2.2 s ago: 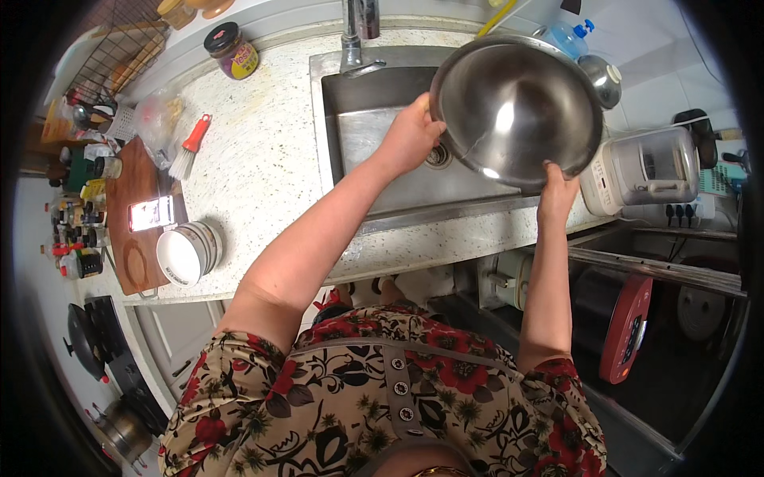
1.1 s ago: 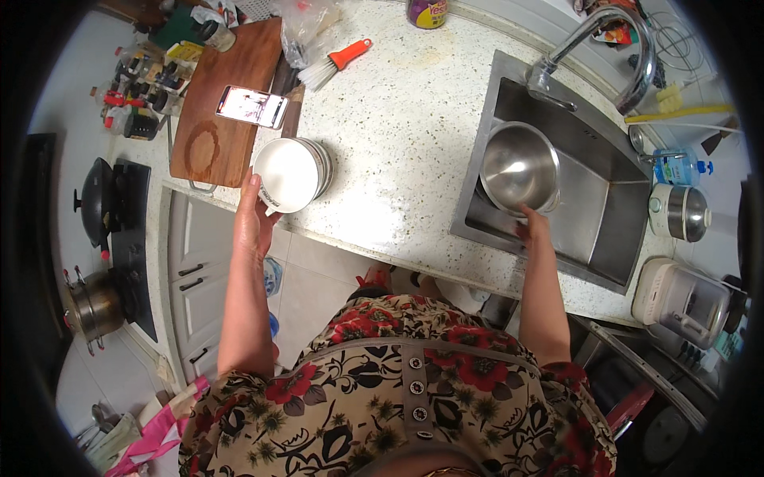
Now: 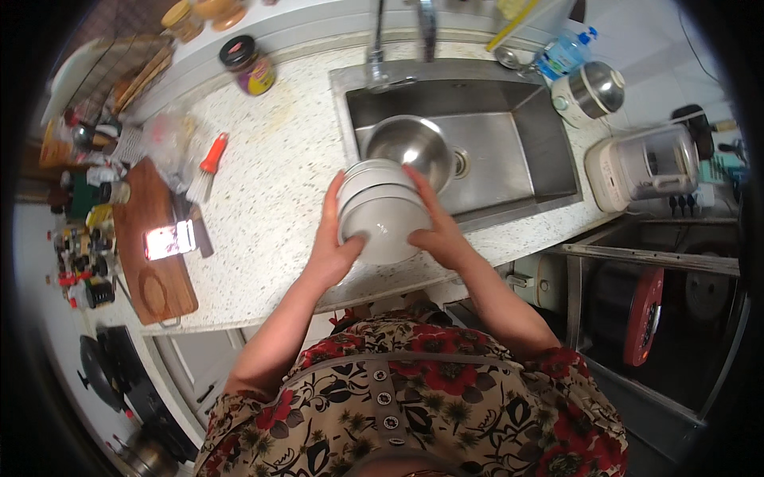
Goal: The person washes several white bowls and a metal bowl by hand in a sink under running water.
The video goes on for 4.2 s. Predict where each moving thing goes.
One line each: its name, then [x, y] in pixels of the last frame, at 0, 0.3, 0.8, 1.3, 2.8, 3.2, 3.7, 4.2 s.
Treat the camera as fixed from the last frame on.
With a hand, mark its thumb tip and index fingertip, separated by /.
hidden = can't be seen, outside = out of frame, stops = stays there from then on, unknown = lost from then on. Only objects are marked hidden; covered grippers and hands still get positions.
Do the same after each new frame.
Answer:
white bowl with black lettering: [384, 229] [530, 170] [590, 153] [566, 156] [288, 155] [366, 146] [365, 156] [381, 110]
white bowl with dark rim and colorful pattern: [383, 191] [543, 136] [608, 118] [571, 119] [262, 182] [279, 167] stops
white ceramic bowl: [378, 176] [554, 105] [631, 92] [586, 90] hidden hidden hidden hidden
white bowl with small floral pattern: [376, 165] [548, 82] [632, 59] [577, 69] hidden hidden hidden hidden
left hand: [361, 238]/[344, 174] [524, 146]/[530, 79] [607, 90]/[620, 43] [551, 130]/[574, 70] [234, 164]/[248, 165] [318, 183]/[295, 151] [338, 154]/[335, 147] [346, 108]/[360, 105]
right hand: [416, 238]/[408, 165] [536, 162]/[590, 112] [659, 119]/[655, 82] [575, 145]/[612, 106] [308, 156]/[299, 136] [384, 156]/[371, 138] [418, 131]/[401, 128] [406, 86]/[403, 71]

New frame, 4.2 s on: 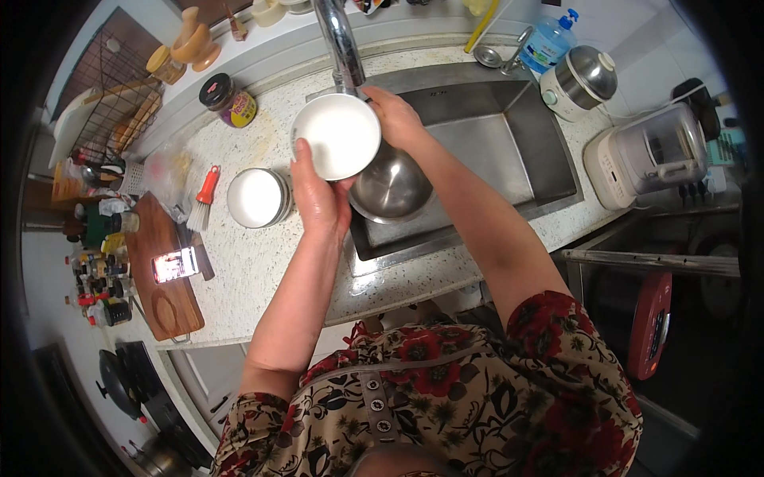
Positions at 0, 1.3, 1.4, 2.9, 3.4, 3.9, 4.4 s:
large stainless steel bowl: [392, 185] [424, 169] [421, 170] [455, 145] stops
white bowl with black lettering: [335, 136] [376, 137] [370, 139] [383, 136] [416, 147] stops
left hand: [297, 142]/[318, 133] [332, 137]/[353, 134] [333, 137]/[355, 135] [351, 130]/[369, 128] [402, 151]/[403, 149] stops
right hand: [369, 104]/[366, 89] [453, 177]/[459, 170] [456, 175]/[464, 167] [403, 170]/[400, 160] [413, 181]/[412, 172] [422, 182]/[420, 180] [422, 182]/[418, 176]

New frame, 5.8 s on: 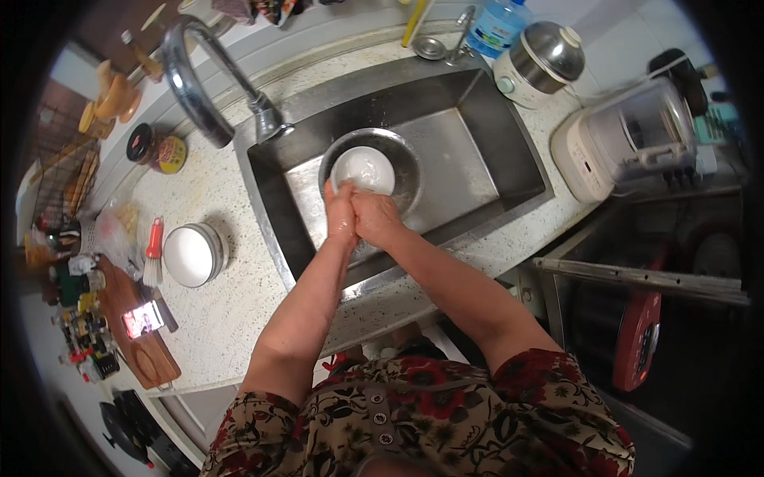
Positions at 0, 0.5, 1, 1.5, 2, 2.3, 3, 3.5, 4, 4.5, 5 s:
white bowl with black lettering: [363, 175] [361, 170] [362, 167] [360, 171] [368, 169] [377, 162] [411, 82] [336, 176] [227, 164] [199, 167] [199, 167]
left hand: [347, 180]/[344, 171] [347, 177]/[348, 171] [351, 176]/[349, 167] [351, 175]/[348, 167] [343, 161]/[354, 161] [339, 154]/[365, 153] [399, 170]/[372, 150] [317, 245]/[313, 234] [319, 274]/[317, 259] [319, 273]/[320, 260] [313, 253]/[311, 241]
right hand: [353, 209]/[348, 199] [357, 207]/[355, 200] [360, 204]/[358, 198] [366, 200]/[357, 186] [380, 182]/[383, 162] [396, 170]/[392, 165] [444, 98]/[452, 69] [355, 188]/[348, 194] [237, 168]/[246, 175] [209, 231]/[221, 210] [229, 211]/[225, 203]

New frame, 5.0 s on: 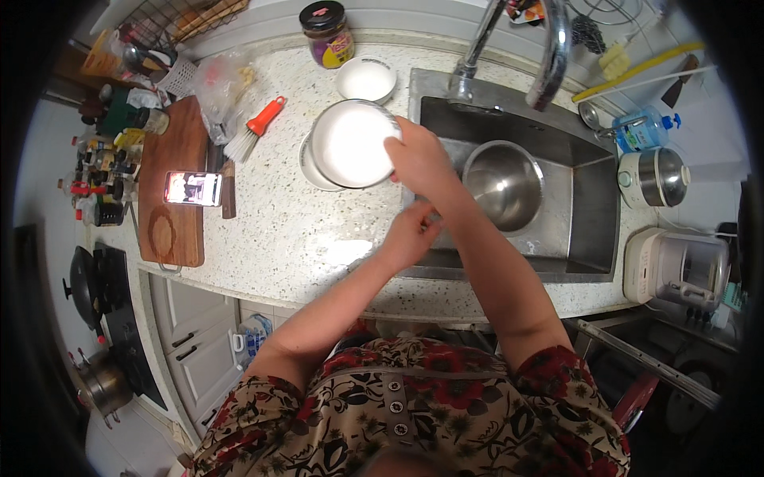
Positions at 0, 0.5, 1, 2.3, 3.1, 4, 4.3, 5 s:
white bowl with dark rim and colorful pattern: [355, 143] [538, 173] [546, 184] [545, 168] [542, 162] stops
chrome gooseneck faucet: [537, 12] [537, 12] [529, 5] outside stops
left hand: [439, 223]/[441, 211] [468, 80]/[470, 66] [597, 97]/[589, 86] [512, 151]/[510, 148] [513, 154]/[509, 147] [511, 149]/[508, 148] [507, 146]/[507, 149] [509, 156]/[511, 155]
right hand: [398, 141]/[389, 131] [539, 194]/[530, 189] [544, 204]/[535, 200] [543, 179]/[552, 171] [515, 185]/[513, 182] [512, 180]/[513, 181] [515, 185]/[514, 186] [491, 109]/[489, 110]

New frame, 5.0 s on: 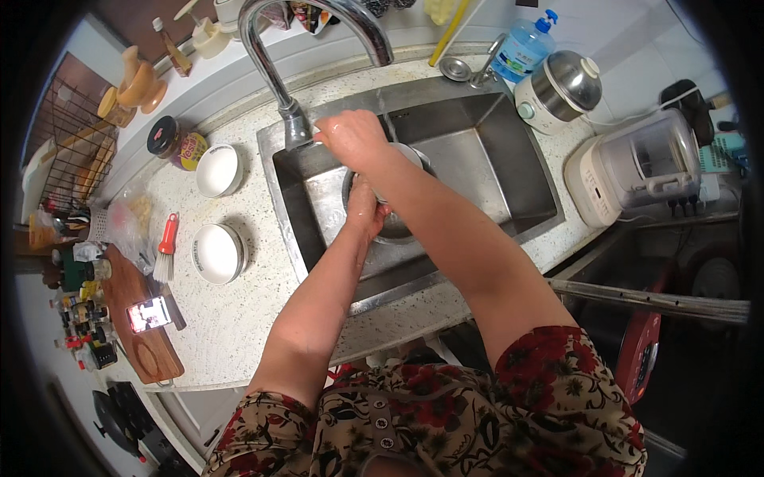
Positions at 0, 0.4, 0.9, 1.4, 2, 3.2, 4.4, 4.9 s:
white bowl with dark rim and colorful pattern: [403, 161] [382, 175] [384, 174] [427, 178] [431, 196] [461, 154] [428, 173] [252, 171]
white ceramic bowl: [217, 253] [217, 253] [217, 253] [217, 253] [222, 246] [403, 191] [389, 204] [384, 218]
left hand: [379, 164]/[386, 160] [358, 160]/[370, 161] [361, 159]/[376, 161] [374, 201]/[368, 159] [204, 244]/[195, 234] [390, 207]/[377, 188] [373, 224]/[364, 200] [373, 235]/[363, 213]
right hand: [331, 133]/[332, 134] [388, 205]/[387, 199] [414, 173]/[418, 161] [440, 195]/[437, 188] [441, 213]/[439, 204] [484, 168]/[482, 146] [449, 189]/[440, 179] [277, 167]/[281, 157]

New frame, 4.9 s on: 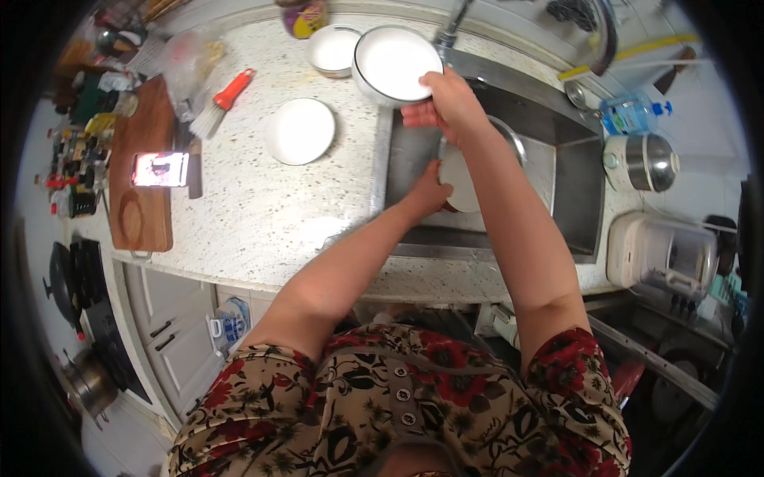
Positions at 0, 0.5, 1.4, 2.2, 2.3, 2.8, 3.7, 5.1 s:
white bowl with dark rim and colorful pattern: [398, 66] [334, 40] stops
white ceramic bowl: [460, 179] [454, 188] [483, 154] stops
left hand: [447, 189]/[441, 164] [467, 179]/[454, 152] [472, 147]/[468, 143] [475, 145]/[470, 140] [470, 145]/[464, 140] [469, 144]/[463, 138] [468, 154]/[465, 144] [470, 156]/[468, 143]
right hand: [417, 77]/[415, 71] [357, 47]/[355, 50] [474, 189]/[474, 181] [467, 174]/[468, 165] [480, 180]/[478, 168] [484, 180]/[481, 174] [468, 184]/[466, 169] [458, 188]/[456, 175]

